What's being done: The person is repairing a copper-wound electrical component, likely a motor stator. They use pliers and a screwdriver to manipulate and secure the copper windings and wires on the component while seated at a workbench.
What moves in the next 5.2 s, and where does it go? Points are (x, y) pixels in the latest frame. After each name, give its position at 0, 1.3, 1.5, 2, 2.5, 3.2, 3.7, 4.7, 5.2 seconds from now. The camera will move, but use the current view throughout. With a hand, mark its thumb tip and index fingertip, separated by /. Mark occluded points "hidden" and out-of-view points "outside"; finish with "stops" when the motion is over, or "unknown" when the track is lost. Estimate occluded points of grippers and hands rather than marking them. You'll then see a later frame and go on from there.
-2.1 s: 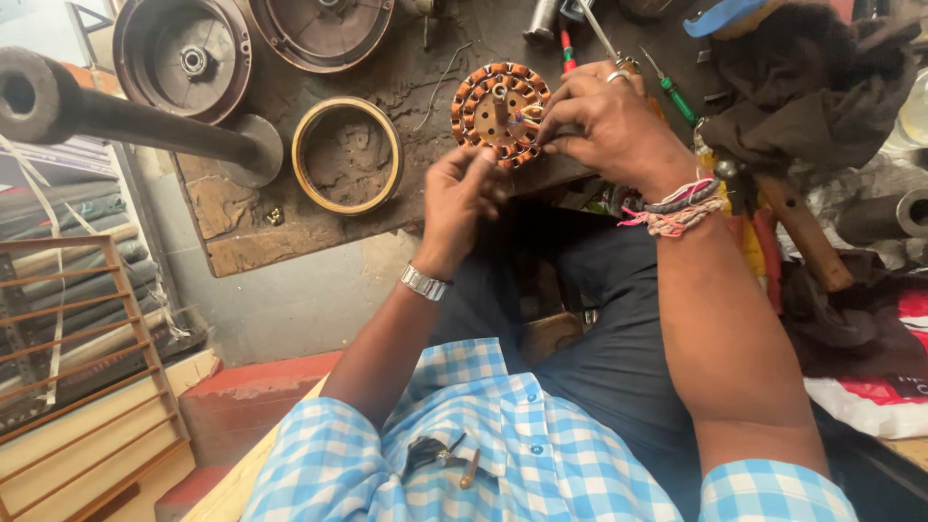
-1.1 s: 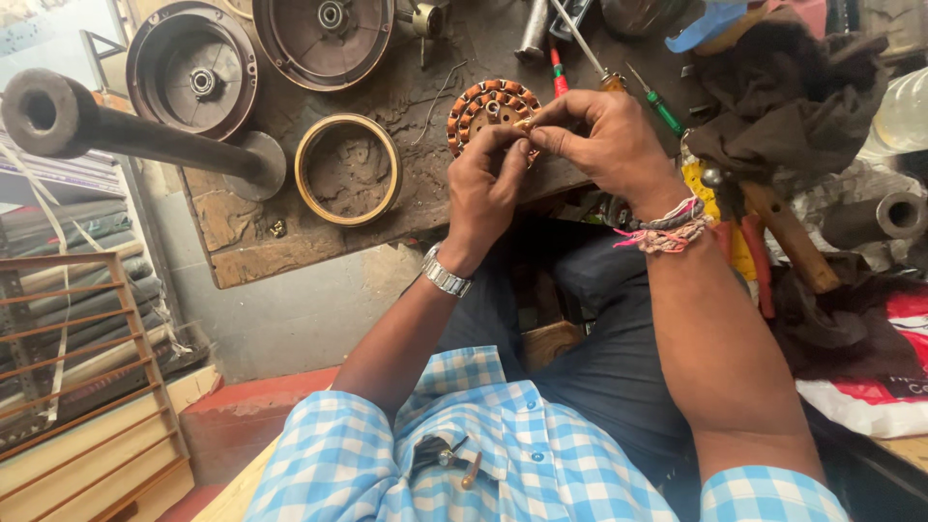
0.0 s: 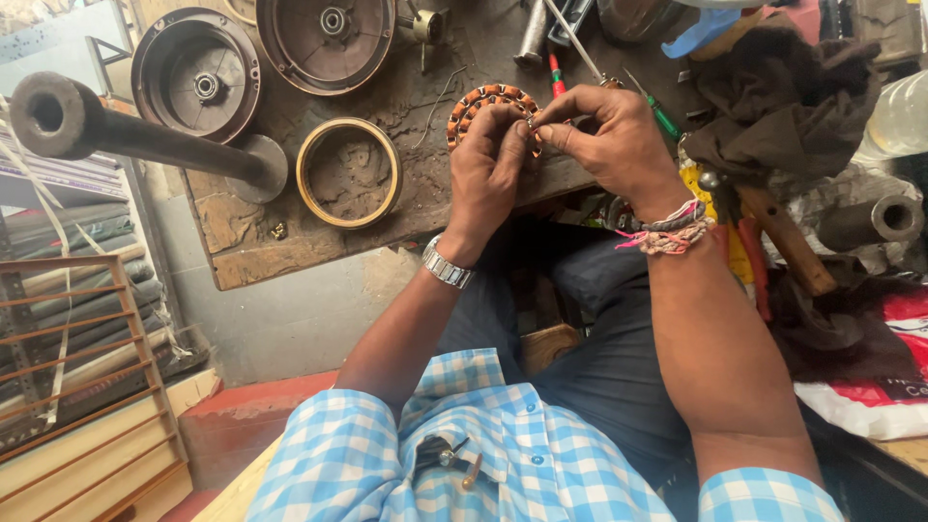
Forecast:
left hand: (523, 124)/(524, 120) (532, 128)/(535, 118) (532, 127)/(531, 115) (534, 132)/(534, 117) (529, 129)/(532, 117) (537, 139)/(540, 120) (523, 135)/(525, 119) (509, 144)/(511, 126) (512, 155)/(514, 138)
right hand: (541, 132)/(539, 122) (546, 128)/(546, 114) (547, 132)/(546, 114) (552, 127)/(552, 115) (551, 126)/(553, 101) (554, 135)/(557, 132) (543, 133)/(544, 117) (537, 146)/(531, 122) (530, 151)/(533, 146)

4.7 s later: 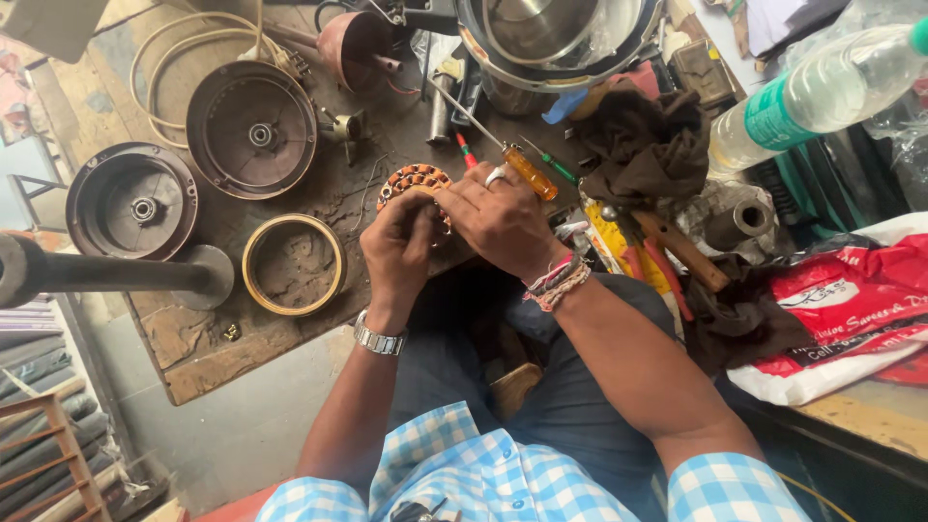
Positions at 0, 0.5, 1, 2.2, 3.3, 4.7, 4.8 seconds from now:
left hand: (429, 210)/(426, 196) (432, 219)/(430, 205) (425, 216)/(426, 204) (414, 253)/(409, 241) (347, 194)/(342, 186) (395, 139)/(391, 132) (402, 152)/(399, 148)
right hand: (450, 209)/(440, 191) (448, 213)/(451, 208) (438, 211)/(450, 206) (426, 256)/(412, 218) (422, 229)/(422, 194) (439, 193)/(442, 183) (439, 194)/(444, 184)

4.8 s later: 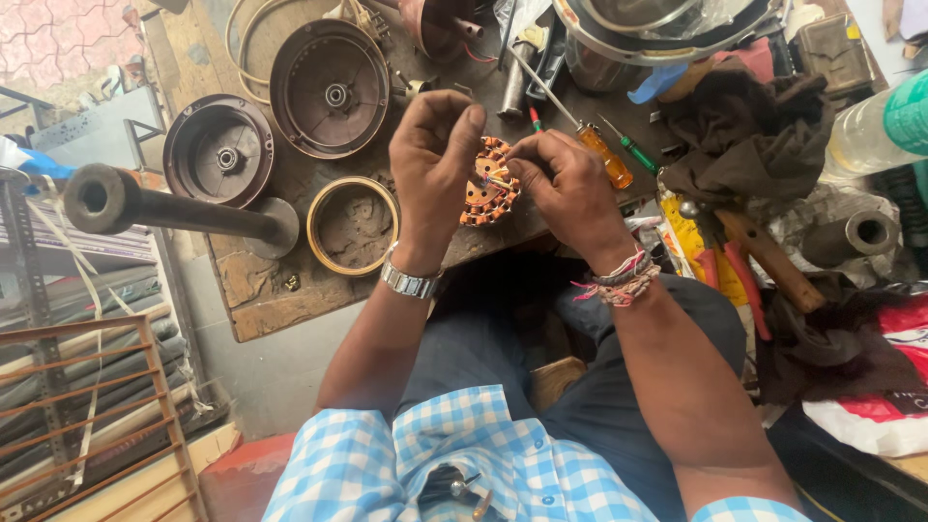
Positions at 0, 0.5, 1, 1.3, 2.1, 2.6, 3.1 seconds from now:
thin pale piece of string: hidden hidden hidden hidden (441, 158) (450, 161) (486, 206)
left hand: (475, 116)/(472, 111) (455, 106)/(450, 104) (508, 160)/(506, 154) (516, 173)/(516, 171) (503, 164)/(503, 164) (498, 162)/(497, 157) (503, 191)/(505, 163)
right hand: (508, 164)/(514, 154) (505, 182)/(502, 174) (539, 155)/(530, 156) (549, 151)/(541, 150) (521, 155)/(521, 141) (527, 153)/(531, 120) (518, 172)/(519, 152)

